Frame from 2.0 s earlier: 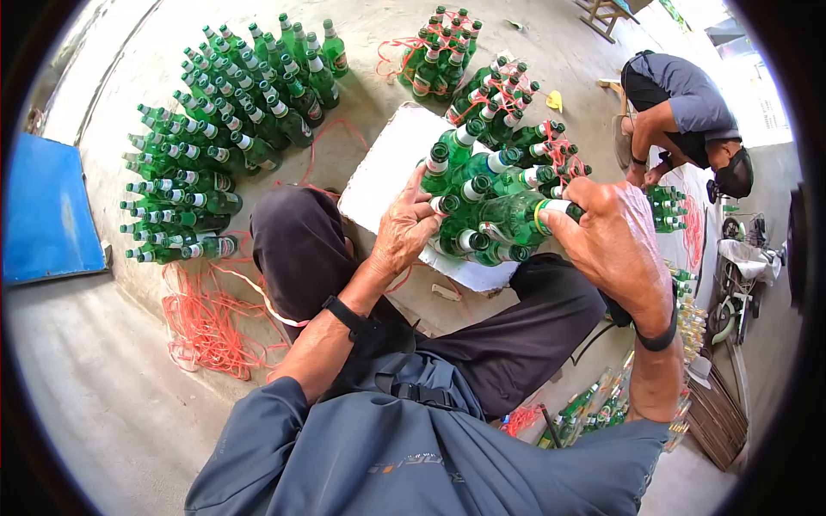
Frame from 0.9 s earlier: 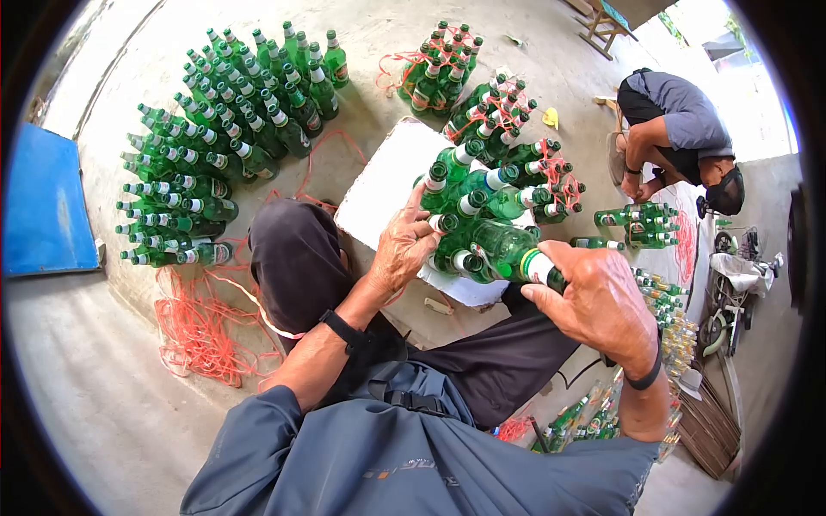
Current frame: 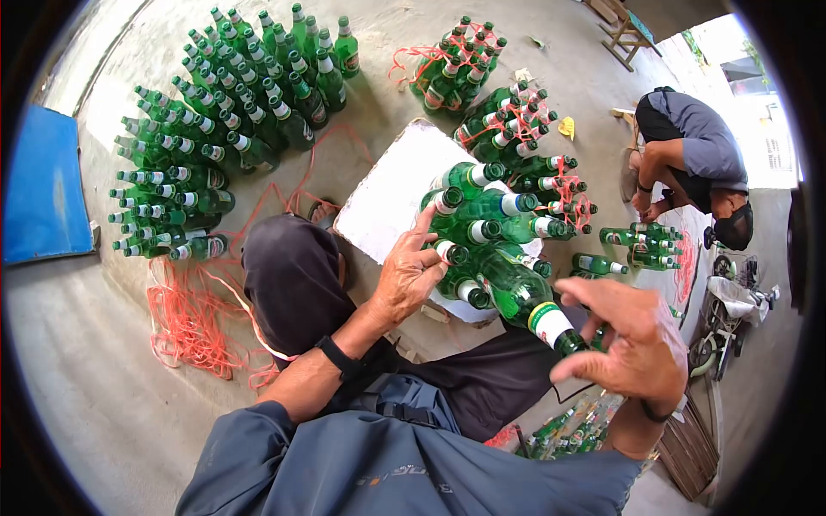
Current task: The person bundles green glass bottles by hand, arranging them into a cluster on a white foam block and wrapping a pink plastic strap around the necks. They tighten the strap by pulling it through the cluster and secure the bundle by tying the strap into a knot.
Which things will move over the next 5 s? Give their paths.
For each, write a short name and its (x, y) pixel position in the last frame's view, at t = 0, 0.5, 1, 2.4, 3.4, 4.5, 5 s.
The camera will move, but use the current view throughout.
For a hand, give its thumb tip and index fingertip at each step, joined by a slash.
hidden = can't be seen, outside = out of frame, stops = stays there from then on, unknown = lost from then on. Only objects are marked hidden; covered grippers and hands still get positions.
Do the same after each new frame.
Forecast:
green glass bottle with white neck label: (472, 231) (472, 231) (471, 232) (440, 205) (463, 223) (468, 224) (475, 223)
right hand: (549, 382)/(567, 293) (483, 248)/(497, 230) (485, 239)/(493, 234) (442, 199)/(465, 206) (471, 217)/(477, 193) (489, 224)/(502, 229) (564, 258)/(558, 224)

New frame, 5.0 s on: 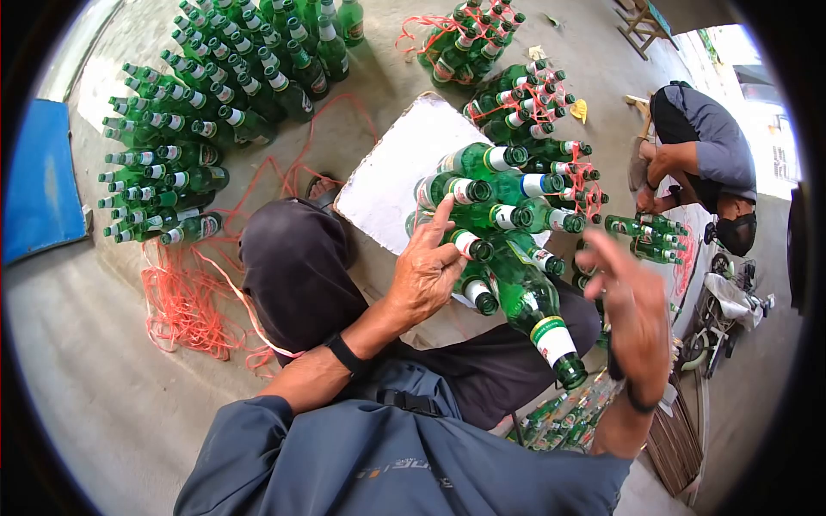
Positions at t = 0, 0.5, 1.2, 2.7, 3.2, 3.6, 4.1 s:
green glass bottle with yellow-banded neck label: (530, 301) (532, 296) (553, 294) (537, 262) stops
left hand: (464, 259)/(459, 257) (463, 259)/(458, 258) (460, 259)/(454, 259) (456, 255)/(445, 262) (455, 256)/(446, 261) (451, 259)/(445, 260) (449, 262)/(441, 267)
right hand: (601, 281)/(591, 234) (554, 345)/(569, 318) (597, 330)/(603, 317) (580, 272)/(578, 271) (571, 261)/(571, 264) (566, 258)/(566, 263) (560, 261)/(569, 261)

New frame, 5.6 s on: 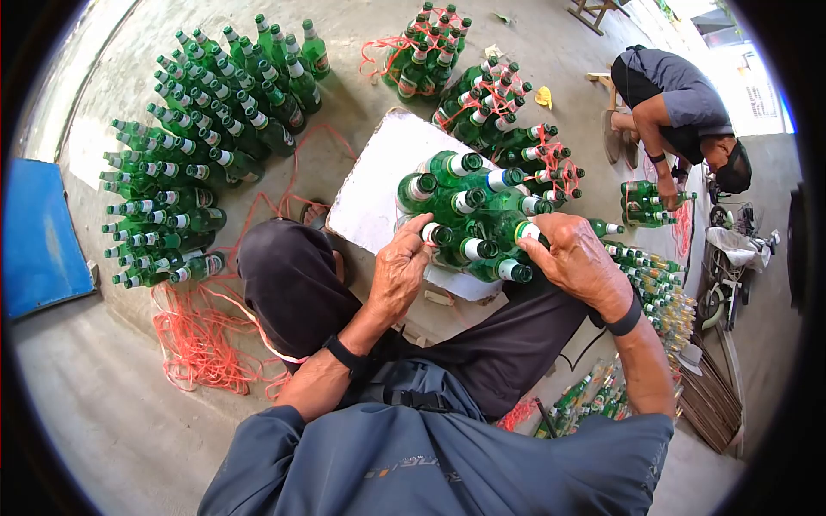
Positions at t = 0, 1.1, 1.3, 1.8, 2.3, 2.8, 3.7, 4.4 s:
green glass bottle with yellow-banded neck label: (507, 228) (509, 232) (512, 234) (512, 233) (511, 229) (508, 230) (504, 230) (490, 232)
right hand: (526, 242)/(538, 231) (525, 246)/(537, 230) (538, 258)/(545, 217) (548, 258)/(551, 252) (527, 248)/(528, 244) (530, 256)/(526, 234) (524, 244)/(535, 225) (500, 243)/(512, 233)

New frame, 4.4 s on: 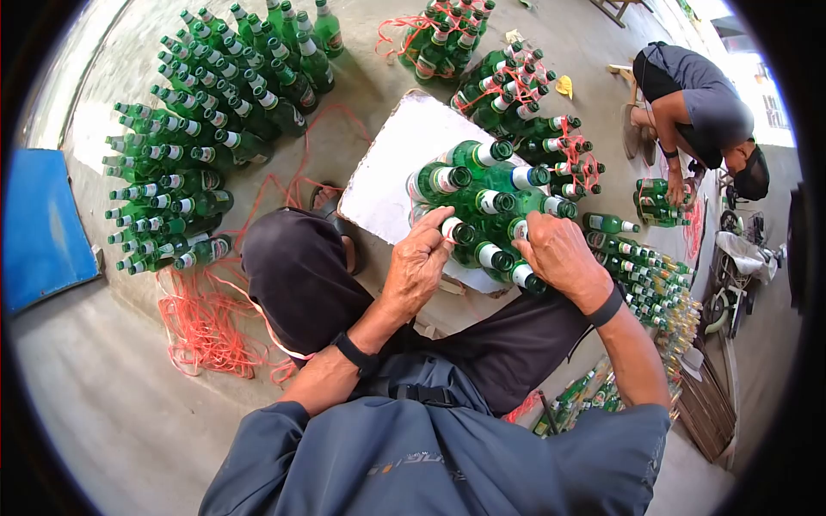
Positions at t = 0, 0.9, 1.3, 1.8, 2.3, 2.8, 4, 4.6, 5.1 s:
green glass bottle with yellow-banded neck label: (512, 230) (542, 249) (542, 248) (545, 248) (532, 235) (540, 242) stops
pink plastic strap: (267, 326) (419, 311) (421, 306) (420, 304) (418, 309) (431, 232) (448, 260) (462, 265) (476, 275)
left hand: (451, 241)/(444, 250) (448, 240)/(446, 251) (446, 240)/(451, 237) (447, 240)/(452, 214) (450, 239)/(453, 211) (446, 242)/(439, 255) (438, 270)/(438, 253) (446, 274)/(455, 243) (458, 252)/(482, 229)
right hand: (522, 242)/(535, 233) (553, 264)/(571, 235) (565, 261)/(574, 249) (603, 237)/(578, 226) (570, 220)/(541, 216) (559, 278)/(541, 273) (464, 261)/(454, 270) (473, 264)/(471, 270) (488, 284)/(485, 290)

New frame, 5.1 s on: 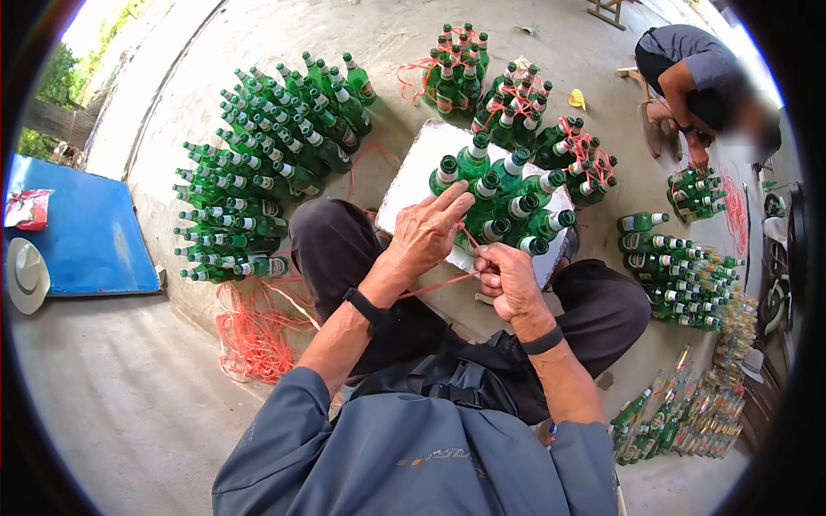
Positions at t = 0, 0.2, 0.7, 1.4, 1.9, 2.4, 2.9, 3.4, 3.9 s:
pink plastic strap: (471, 240) (472, 240) (492, 246) (491, 218) (572, 243) (569, 221) (567, 199) (564, 179) (560, 188)
left hand: (456, 224)/(469, 198) (454, 224)/(468, 198) (457, 313)/(461, 282) (461, 129)/(461, 124) (596, 195)/(594, 193) (558, 159)/(553, 157) (510, 124)/(501, 121) (475, 124)/(469, 125) (455, 141)/(450, 143)
right hand: (483, 247)/(481, 253) (487, 246)/(485, 253) (509, 250)/(510, 259) (517, 269)/(507, 263) (493, 296)/(489, 285) (535, 268)/(525, 281) (544, 264)/(534, 278) (546, 257)/(535, 271) (553, 251)/(539, 266)

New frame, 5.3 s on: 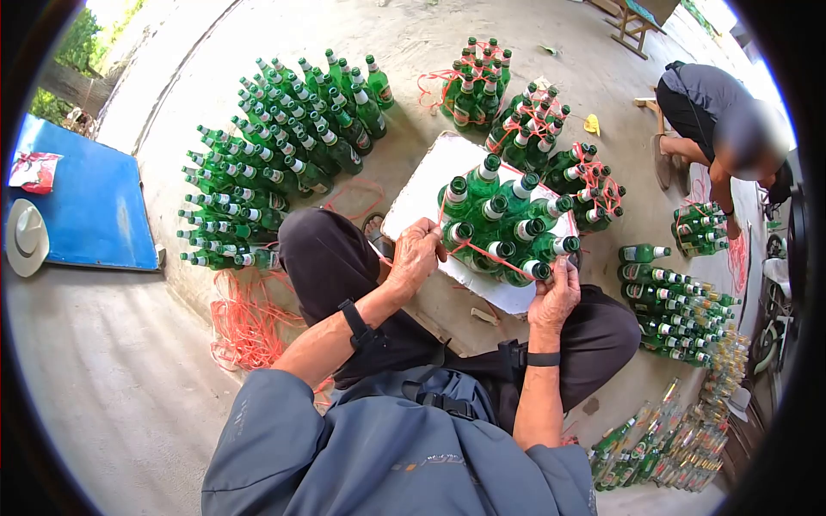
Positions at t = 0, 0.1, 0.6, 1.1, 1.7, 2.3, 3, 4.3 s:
pink plastic strap: (488, 254) (487, 255) (481, 253) (450, 247) stops
left hand: (438, 228)/(442, 236) (437, 234)/(442, 242) (445, 254)/(450, 264) (448, 264)/(452, 277) (448, 248)/(435, 201) (467, 242)/(444, 187) (465, 244)/(442, 188) (450, 281)/(454, 293)
right hand: (565, 256)/(559, 262) (562, 258)/(557, 263) (556, 277)/(541, 284) (450, 253)/(447, 257) (451, 253)/(453, 268) (448, 254)/(453, 273) (445, 262)/(450, 282) (443, 257)/(449, 260)

